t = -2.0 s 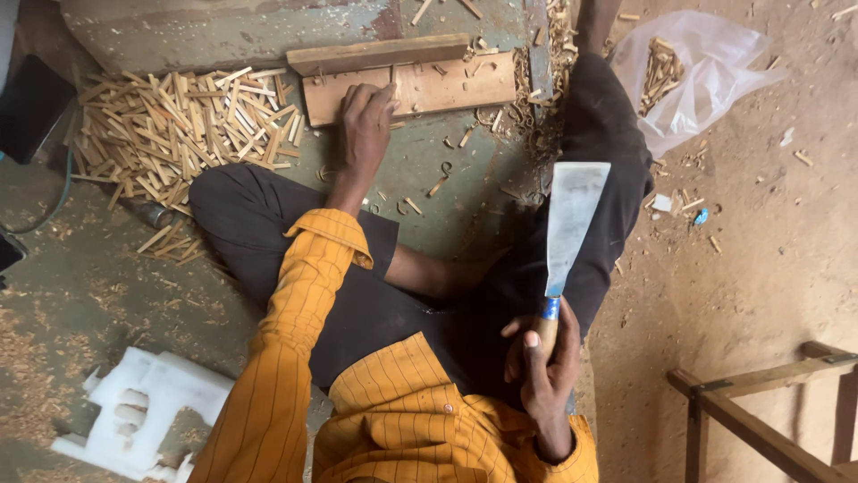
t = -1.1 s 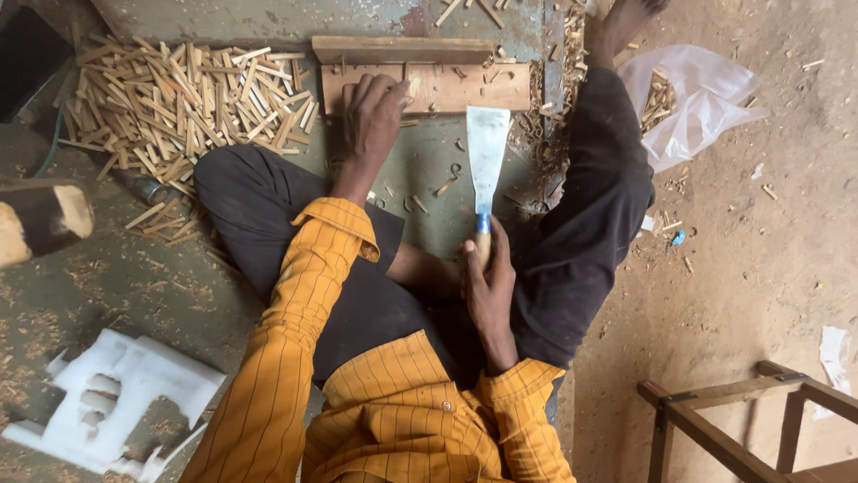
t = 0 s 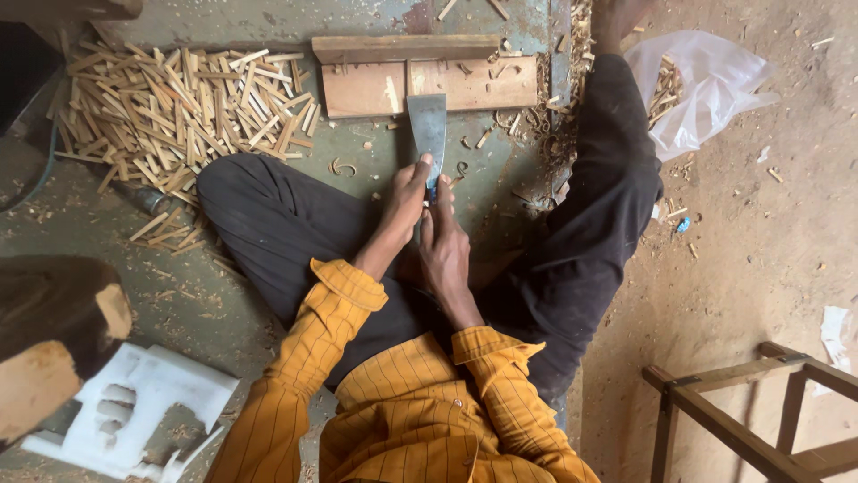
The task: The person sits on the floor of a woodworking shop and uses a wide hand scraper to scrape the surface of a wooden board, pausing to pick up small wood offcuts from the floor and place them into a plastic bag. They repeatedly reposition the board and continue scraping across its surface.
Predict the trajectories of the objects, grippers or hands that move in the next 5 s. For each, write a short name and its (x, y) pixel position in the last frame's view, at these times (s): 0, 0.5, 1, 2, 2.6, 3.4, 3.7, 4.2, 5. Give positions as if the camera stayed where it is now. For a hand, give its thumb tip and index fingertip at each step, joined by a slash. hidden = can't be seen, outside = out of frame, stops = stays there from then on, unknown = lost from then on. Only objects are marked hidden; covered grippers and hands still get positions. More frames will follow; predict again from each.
wide metal scraper with wooden handle: (430, 156) (423, 119) (468, 175) (428, 156) (418, 118) (614, 163) (628, 157) (656, 182) (660, 165)
small wooden stick: (408, 78) (400, 94) (394, 109) (403, 78) (381, 87) (351, 98) (243, 112) hidden hidden
small wooden stick: hidden hidden hidden hidden hidden hidden hidden outside (390, 90)
left hand: (426, 156)/(444, 180) (419, 122)/(435, 149) (401, 109)/(399, 115) (411, 147)/(415, 166) (411, 112)/(402, 145) (355, 93)/(349, 88) (258, 109)/(237, 94) outside (383, 102)/(380, 91)
right hand: (428, 214)/(446, 177) (417, 184)/(440, 147) (456, 227)/(475, 191) (425, 218)/(448, 179) (413, 181)/(435, 144) (587, 242)/(610, 190) (604, 243)/(612, 190) (643, 259)/(631, 204) (646, 238)/(638, 186)

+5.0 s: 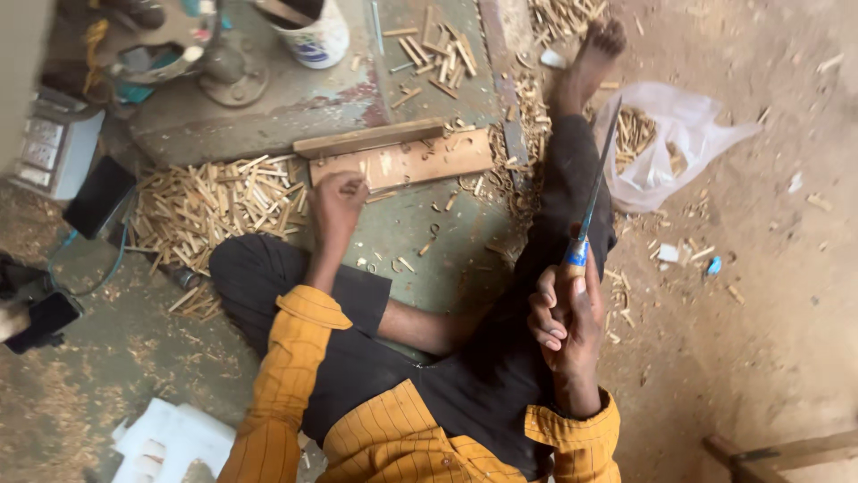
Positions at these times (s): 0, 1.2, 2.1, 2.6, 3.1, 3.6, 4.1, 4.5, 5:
wide metal scraper with wooden handle: (590, 208) (413, 224) (397, 200) (403, 208) (401, 196) (462, 236) (433, 237) (409, 215) (405, 210)
small wooden stick: (362, 172) (365, 159) (365, 159) (365, 159) (370, 160) (374, 161) (379, 159) stops
left hand: (364, 182)/(361, 174) (418, 237)/(426, 248) (400, 201)/(414, 222) (407, 211)/(418, 231) (392, 183)/(402, 204) (380, 168)/(373, 167) (386, 164)/(377, 169) (408, 217)/(415, 232) (412, 216)/(416, 241)
right hand: (582, 279)/(582, 230) (414, 278)/(425, 245) (392, 254)/(408, 222) (399, 259)/(413, 223) (405, 239)/(417, 208) (459, 279)/(474, 247) (432, 280)/(447, 249) (409, 264)/(423, 231) (401, 258)/(415, 226)

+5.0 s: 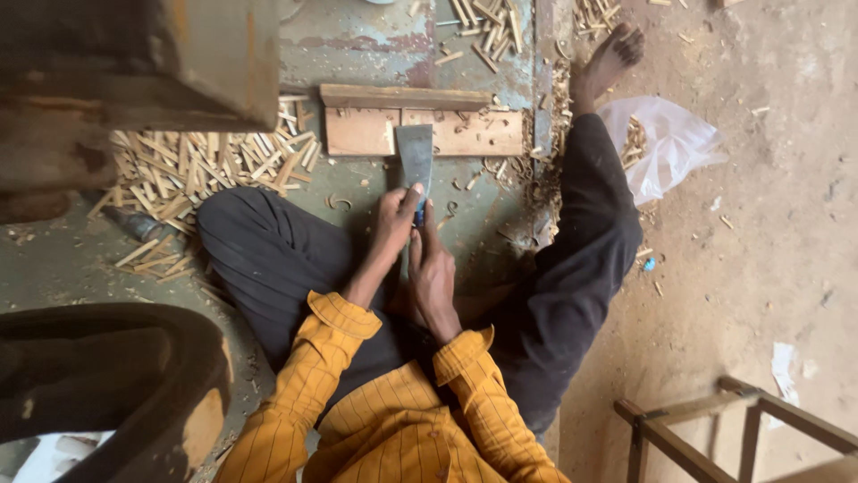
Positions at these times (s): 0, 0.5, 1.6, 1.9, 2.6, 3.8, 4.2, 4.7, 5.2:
wide metal scraper with wooden handle: (418, 181) (416, 168) (555, 211) (558, 219) (552, 225) (507, 206) (504, 207) (499, 213) (475, 218)
small wooden stick: (401, 117) hidden (299, 148) hidden hidden hidden hidden hidden hidden
small wooden stick: hidden hidden hidden hidden (456, 29) (401, 163) (306, 148) hidden hidden
left hand: (420, 188)/(417, 213) (405, 153)/(409, 178) (302, 153)/(295, 144) (430, 125)/(426, 118) (447, 38)/(447, 35) (393, 163)/(388, 155) (305, 145)/(292, 135) (410, 107)/(404, 97) (454, 22)/(457, 7)
right hand: (416, 234)/(432, 201) (417, 213)/(429, 181) (547, 276)/(555, 231) (551, 277)/(558, 236) (549, 290)/(555, 246) (504, 256)/(514, 218) (502, 255)/(512, 219) (497, 263)/(506, 226) (484, 275)/(485, 237)

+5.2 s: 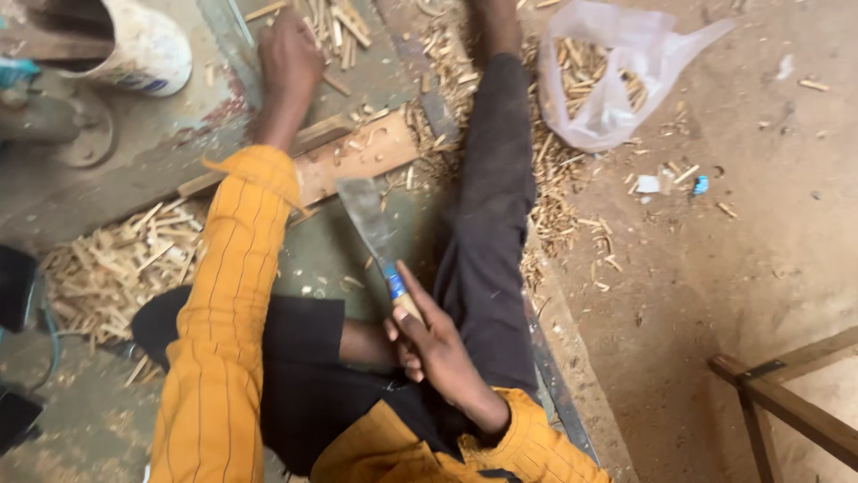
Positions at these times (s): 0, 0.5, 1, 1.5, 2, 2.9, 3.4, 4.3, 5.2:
wide metal scraper with wooden handle: (379, 252) (377, 245) (390, 233) (368, 245) (367, 232) (349, 219) (338, 212) (333, 217) (387, 242)
small wooden stick: hidden (313, 47) (294, 203) (283, 183) (287, 178) (282, 173) (282, 173) hidden hidden
left hand: (314, 37)/(306, 23) (328, 38)/(309, 19) (301, 205)/(295, 196) (307, 178)/(296, 173) (321, 186)/(309, 176) (343, 208)/(359, 216) (322, 203)/(348, 208) (301, 190)/(331, 198) (172, 235)/(163, 232)
right hand: (401, 314)/(405, 264) (394, 295)/(398, 252) (407, 285)/(411, 239) (381, 294)/(390, 247) (375, 278)/(387, 235) (354, 276)/(363, 233) (354, 267)/(365, 226) (349, 261)/(352, 221) (388, 291)/(397, 257)

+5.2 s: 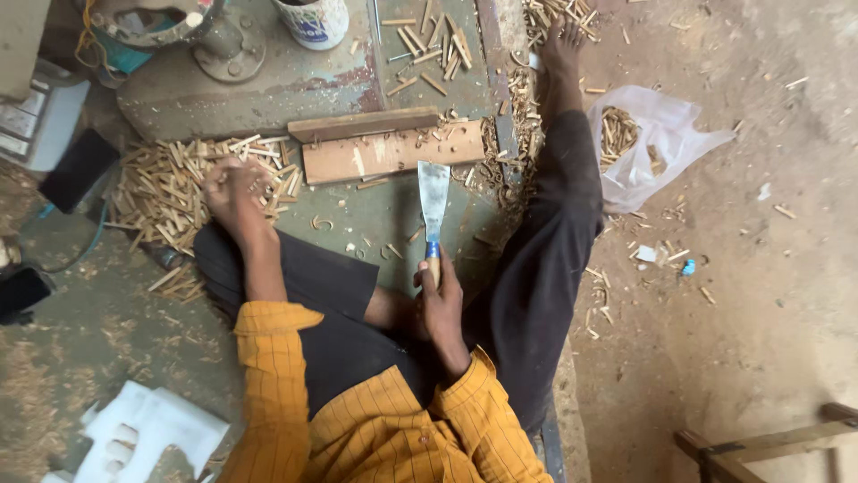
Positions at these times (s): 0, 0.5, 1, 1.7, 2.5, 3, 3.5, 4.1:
wide metal scraper with wooden handle: (433, 225) (448, 226) (447, 227) (447, 230) (420, 233) (418, 225) (402, 215) (403, 210)
small wooden stick: (373, 184) (376, 183) (393, 198) (358, 159) (370, 145) stops
left hand: (258, 164)/(249, 160) (364, 192)/(361, 187) (384, 209)/(378, 208) (373, 165)/(363, 171) (378, 161)/(375, 142) (378, 165)/(379, 144) (405, 216)/(414, 233) (406, 219)/(419, 236)
right hand: (423, 266)/(435, 243) (433, 268)/(448, 244) (431, 268)/(446, 243) (435, 270)/(450, 244) (414, 273)/(439, 238) (414, 268)/(432, 234) (400, 266)/(410, 232) (404, 266)/(412, 232)

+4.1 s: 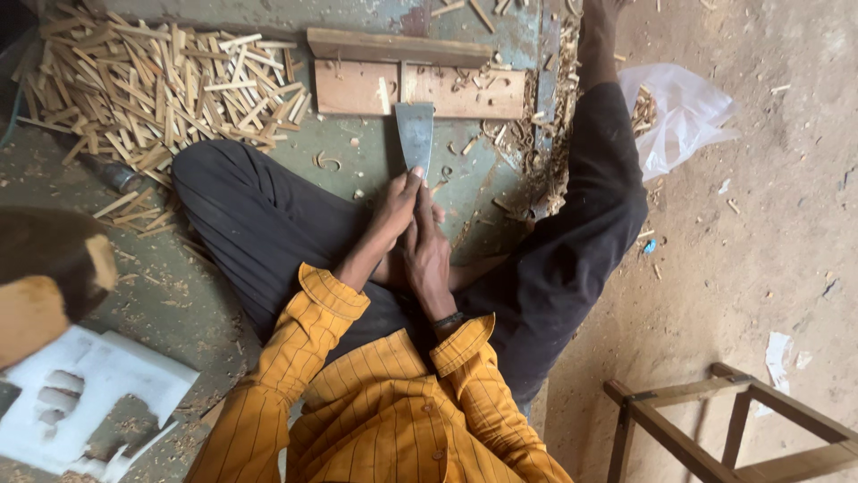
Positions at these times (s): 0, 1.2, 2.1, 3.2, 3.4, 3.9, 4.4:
wide metal scraper with wooden handle: (417, 158) (469, 190) (440, 196) (412, 119) (408, 120) (514, 190) (480, 192)
small wooden stick: (402, 82) (402, 82) (402, 82) (402, 82) (402, 81) (402, 80) (234, 80)
left hand: (417, 168)/(427, 189) (407, 123)/(402, 125) (386, 95)/(384, 104) (413, 128)/(421, 152) (404, 117)/(417, 140) (404, 94)/(389, 88) (254, 92)/(238, 84)
right hand: (413, 221)/(426, 185) (457, 239)/(472, 205) (432, 239)/(456, 202) (400, 188)/(425, 149) (398, 177)/(421, 143) (498, 238)/(503, 210) (472, 232)/(462, 209)

